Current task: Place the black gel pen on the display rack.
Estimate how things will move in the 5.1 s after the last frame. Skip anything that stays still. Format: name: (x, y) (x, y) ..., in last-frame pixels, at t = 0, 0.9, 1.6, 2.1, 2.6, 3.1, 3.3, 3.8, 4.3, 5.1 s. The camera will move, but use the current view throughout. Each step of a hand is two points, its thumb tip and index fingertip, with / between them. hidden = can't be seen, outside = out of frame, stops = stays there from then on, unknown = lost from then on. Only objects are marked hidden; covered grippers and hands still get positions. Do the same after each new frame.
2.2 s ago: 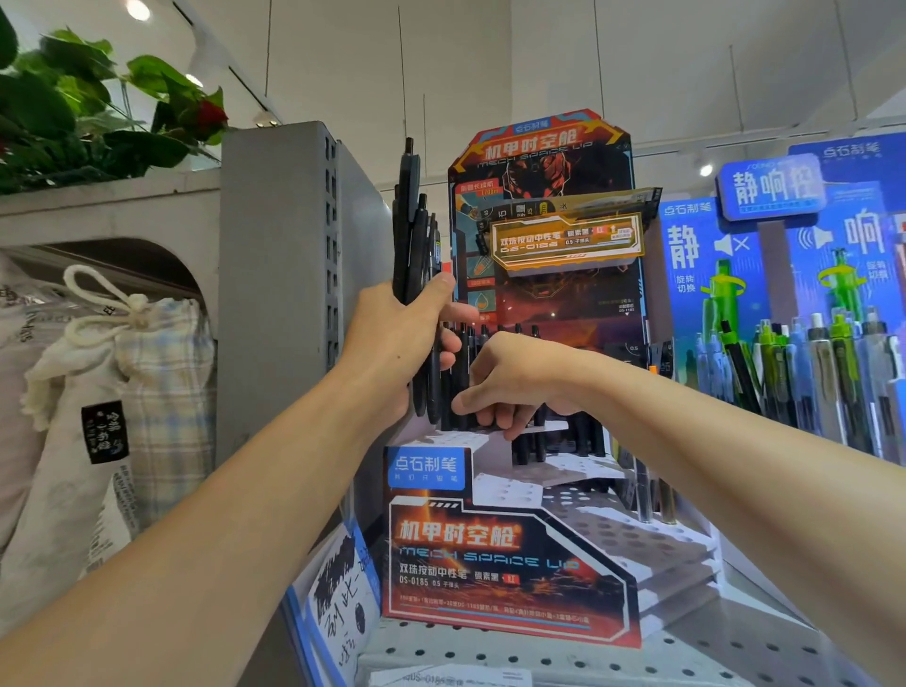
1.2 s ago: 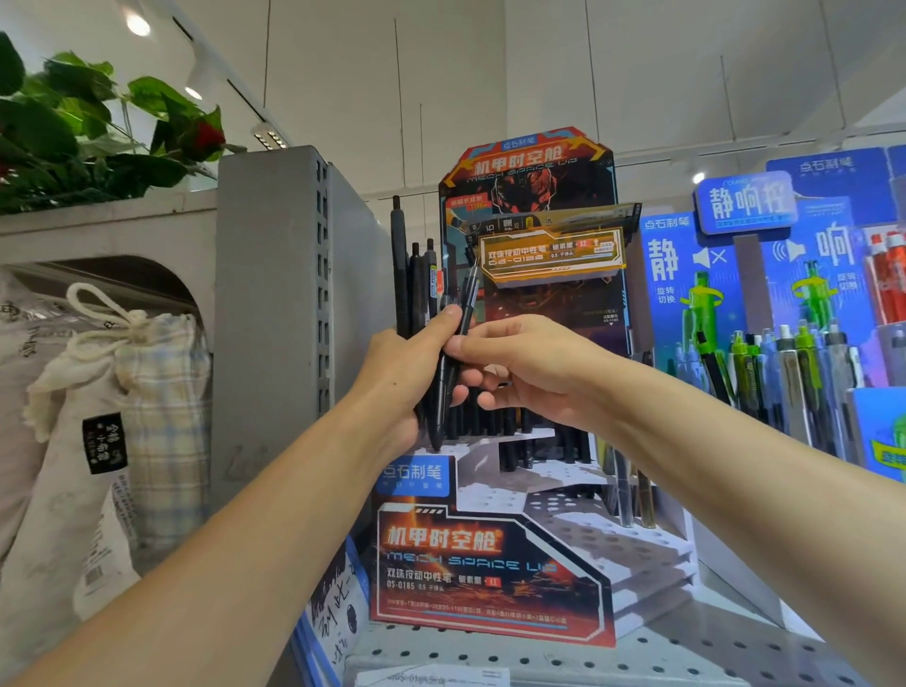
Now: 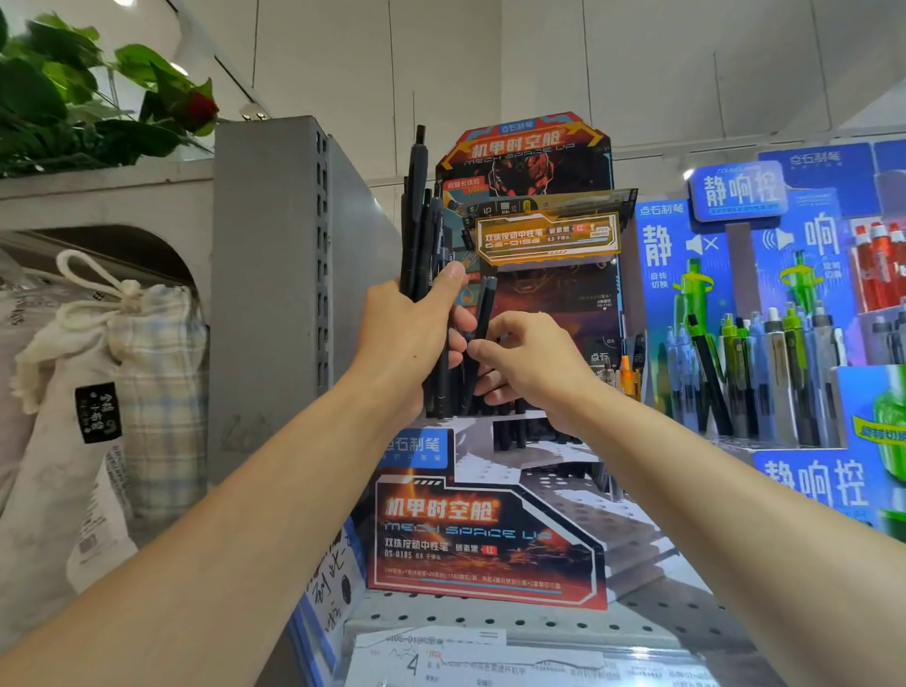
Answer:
bunch of black gel pens: (425, 269) (418, 274) (423, 276) (406, 264) (390, 264) (386, 274) (384, 273) (384, 272) (381, 284) (372, 275)
black gel pen: (477, 347) (466, 375) hidden hidden hidden hidden hidden hidden hidden hidden
black gel pen: hidden hidden (444, 331) (448, 330) (432, 363) (427, 372) (431, 375) (429, 379) hidden hidden
black gel pen: hidden hidden hidden hidden (416, 269) (415, 278) (416, 275) (420, 275) (422, 291) (458, 345)
left hand: (454, 262)/(466, 282) (452, 268)/(465, 287) (460, 261)/(439, 282) (427, 251)/(432, 274) (410, 262)/(425, 275) (410, 266)/(425, 280) (409, 267)/(423, 279) (408, 269)/(421, 278) (414, 279)/(426, 290) (404, 265)/(401, 282)
right hand: (472, 345)/(476, 343) (456, 387)/(475, 405) (447, 311)/(434, 313) (444, 314)/(447, 311) (434, 345)/(440, 336) (423, 362)/(429, 366) (434, 366)/(441, 376) (426, 367)/(438, 373) (454, 263)/(430, 273) (461, 315)/(460, 319)

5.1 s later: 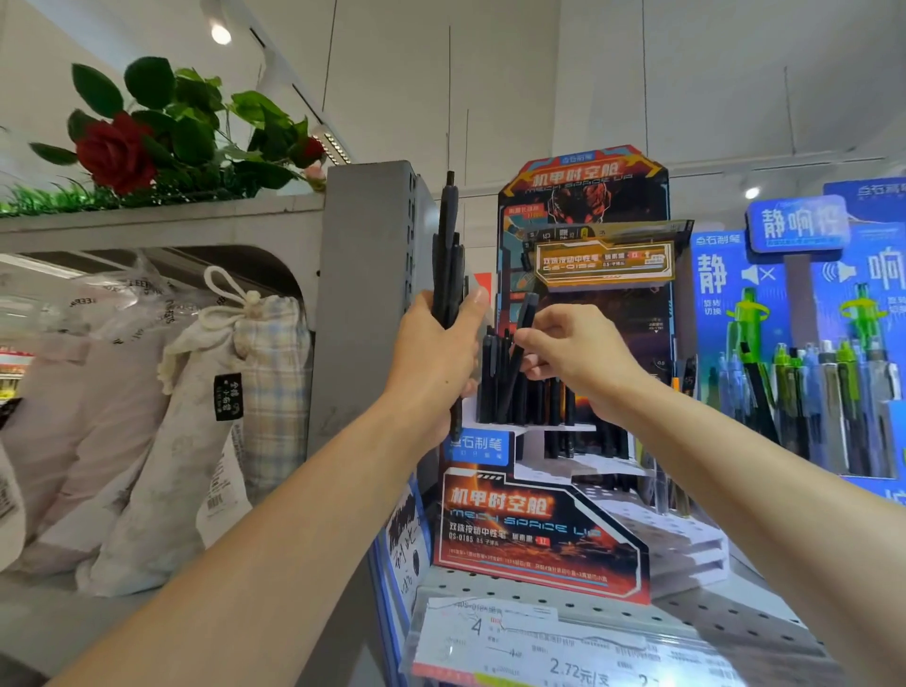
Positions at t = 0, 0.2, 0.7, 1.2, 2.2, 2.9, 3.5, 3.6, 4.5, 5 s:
bunch of black gel pens: (450, 295) (452, 296) (461, 302) (456, 304) (462, 295) (454, 304) (462, 309) (460, 314) (447, 328) (436, 313)
black gel pen: (517, 358) (510, 366) (504, 379) hidden hidden hidden hidden hidden hidden hidden
black gel pen: hidden hidden hidden hidden (545, 344) (518, 371) (520, 373) (518, 378) hidden hidden
black gel pen: hidden hidden hidden hidden hidden (478, 314) (490, 316) (491, 320) (534, 305) (498, 355)
left hand: (479, 287)/(474, 301) (480, 292)/(485, 308) (488, 294)/(488, 305) (475, 302)/(487, 315) (485, 288)/(492, 306) (473, 312)/(486, 324) (482, 309)/(494, 312) (483, 311)/(491, 315) (465, 314)/(477, 332) (459, 298)/(487, 321)
right hand: (521, 331)/(520, 335) (511, 345)/(514, 347) (495, 362)/(509, 379) (492, 354)/(518, 375) (562, 287)/(562, 286) (517, 338)/(522, 334) (517, 342)/(524, 351) (513, 346)/(522, 355) (552, 277)/(544, 279) (502, 318)/(499, 313)

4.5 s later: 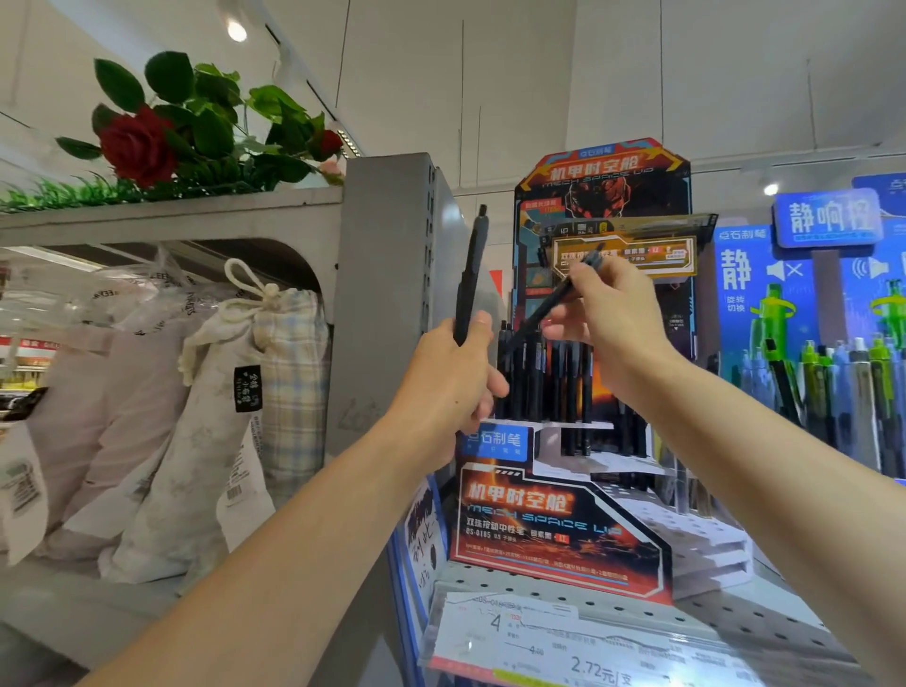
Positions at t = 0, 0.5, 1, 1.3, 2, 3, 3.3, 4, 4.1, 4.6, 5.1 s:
bunch of black gel pens: (464, 323) (454, 307) (456, 304) (464, 308) (451, 291) hidden hidden hidden hidden hidden hidden
black gel pen: (552, 300) (515, 351) (503, 371) hidden hidden hidden hidden hidden hidden hidden hidden
black gel pen: hidden (470, 326) (483, 316) (486, 326) (539, 348) (515, 367) (519, 370) hidden hidden hidden hidden
black gel pen: hidden hidden hidden hidden hidden (474, 294) (471, 303) (488, 312) (507, 318) (556, 326) (538, 351)
left hand: (484, 308)/(495, 328) (477, 292)/(506, 316) (472, 291)/(492, 307) (483, 318)/(497, 324) (487, 266)/(488, 336) (460, 304)/(485, 344) (464, 311)/(483, 344) (487, 311)/(501, 335) (501, 312)/(510, 337) (556, 397)/(551, 419) (591, 507)/(586, 522)
right hand: (571, 272)/(562, 275) (519, 313)/(516, 309) (496, 348)/(510, 368) (515, 313)/(504, 327) (542, 311)/(545, 325) (504, 350)/(520, 367) (508, 353)/(527, 375) (520, 279)/(515, 301) (517, 257)/(512, 279) (559, 275)/(556, 276) (534, 312)/(536, 295)

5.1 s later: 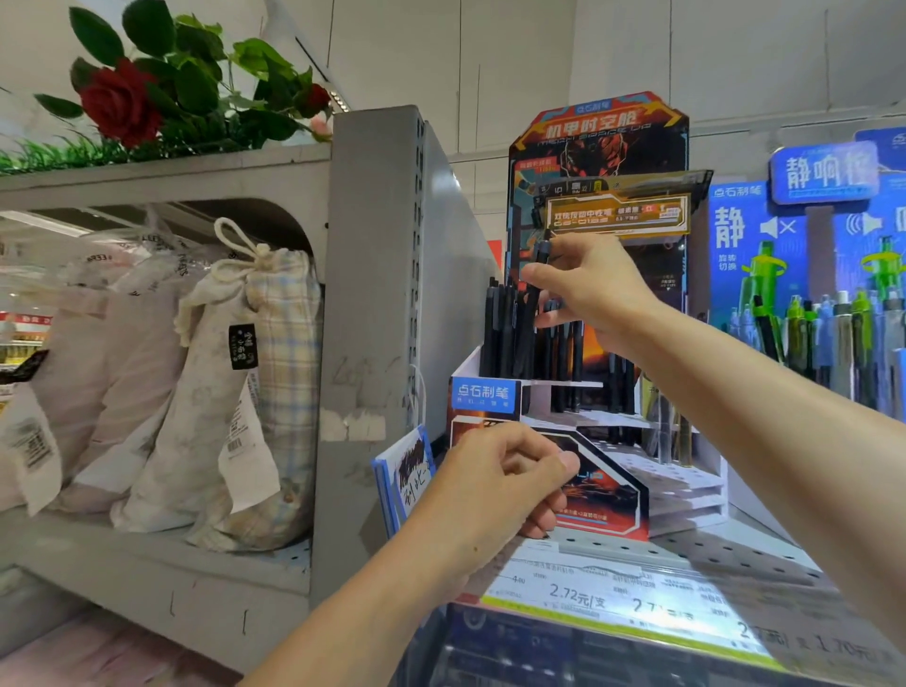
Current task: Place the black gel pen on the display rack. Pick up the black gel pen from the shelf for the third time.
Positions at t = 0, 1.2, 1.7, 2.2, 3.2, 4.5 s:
black gel pen: (528, 309) (526, 329) (522, 332) hidden hidden hidden
left hand: (574, 453)/(570, 467) (606, 507)/(603, 522) (623, 471)/(613, 504) unknown
right hand: (525, 270)/(528, 254) (532, 322)/(536, 331) (565, 333)/(568, 340) unknown

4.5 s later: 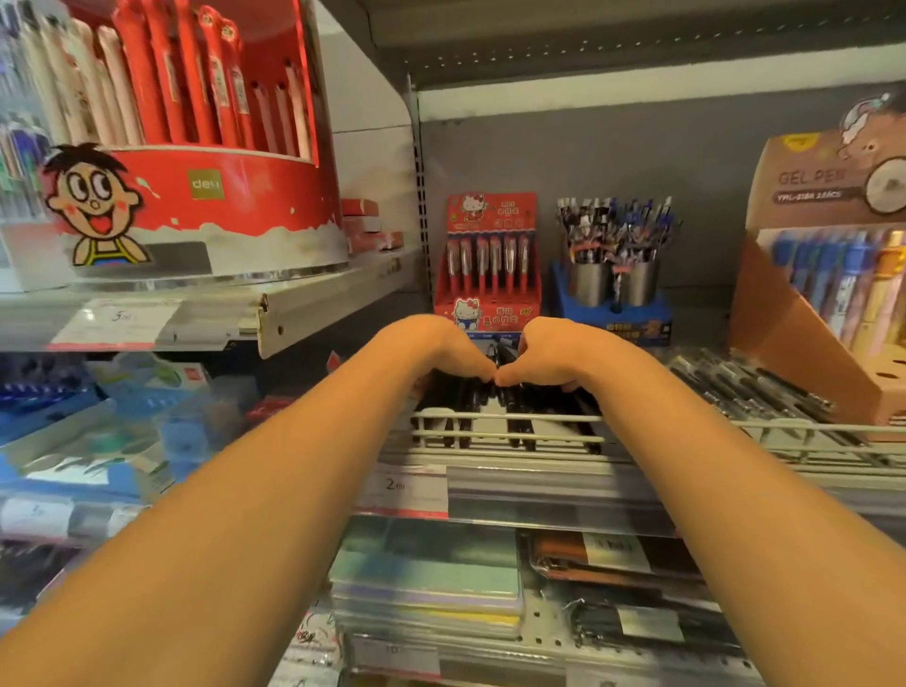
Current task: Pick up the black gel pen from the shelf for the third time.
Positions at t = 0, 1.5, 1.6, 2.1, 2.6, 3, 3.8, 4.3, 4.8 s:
bunch of black gel pens: (474, 397) (472, 301) (470, 299) (484, 309) (433, 272) (450, 276) (463, 267) (472, 293) (500, 298)
black gel pen: hidden (503, 357) (505, 351) (546, 266) (513, 311) (511, 328) (543, 279) (528, 297) (534, 297)
left hand: (493, 376)/(463, 360) (486, 270)/(481, 249) (485, 262)/(476, 241) (505, 276)/(499, 250) (438, 251)/(442, 258) (450, 238)/(466, 252) (496, 246)/(497, 271) (492, 268)/(489, 284) (537, 267)/(539, 283)
right hand: (494, 378)/(522, 372) (487, 315)/(502, 339) (493, 304)/(504, 327) (549, 230)/(545, 235) (451, 318)/(478, 327) (469, 340)/(476, 345) (502, 290)/(510, 296) (488, 294)/(501, 309) (526, 254)/(513, 265)

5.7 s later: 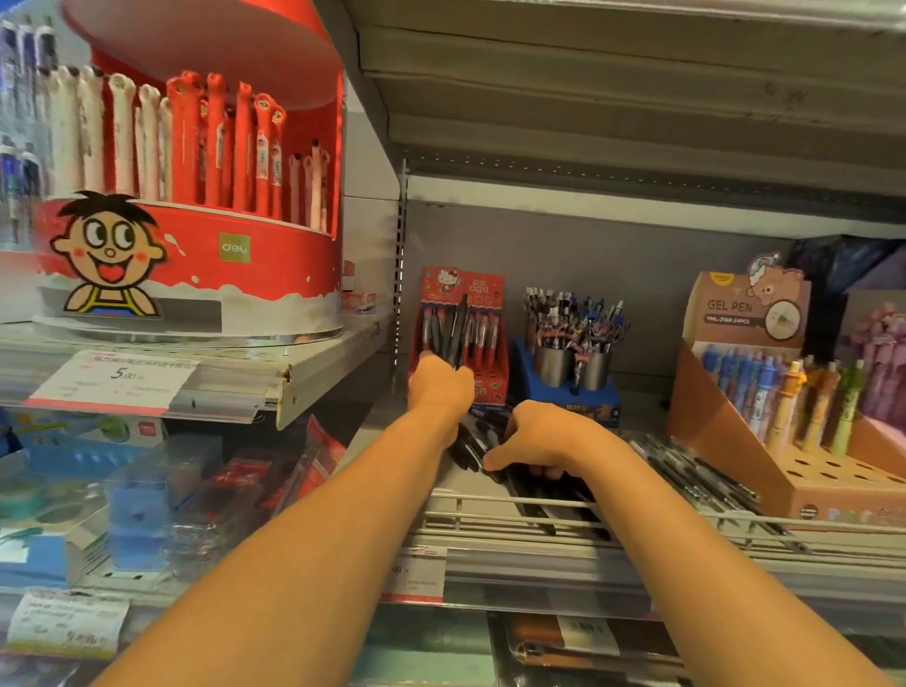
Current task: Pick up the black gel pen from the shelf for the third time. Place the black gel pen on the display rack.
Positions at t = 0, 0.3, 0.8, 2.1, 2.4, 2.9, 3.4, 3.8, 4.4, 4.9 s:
bunch of black gel pens: (449, 368) (447, 375) (450, 382) (440, 377) (437, 380) (444, 384) (456, 383) (478, 369) (475, 307) outside
black gel pen: hidden hidden hidden hidden hidden hidden (521, 477) (555, 393) (545, 294) outside
left hand: (459, 368)/(446, 362) (458, 370)/(445, 366) (453, 373)/(442, 368) (446, 349)/(440, 367) (447, 356)/(441, 370) (456, 370)/(454, 381) (480, 381)/(482, 387) (530, 356)/(513, 370) (526, 300)/(526, 302) outside
right hand: (486, 464)/(510, 449) (503, 427)/(518, 424) (487, 444)/(491, 431) (478, 454)/(500, 452) (490, 470)/(511, 463) (499, 483)/(520, 470) (519, 488)/(537, 470) (541, 375)/(557, 386) (527, 276)/(522, 302) outside

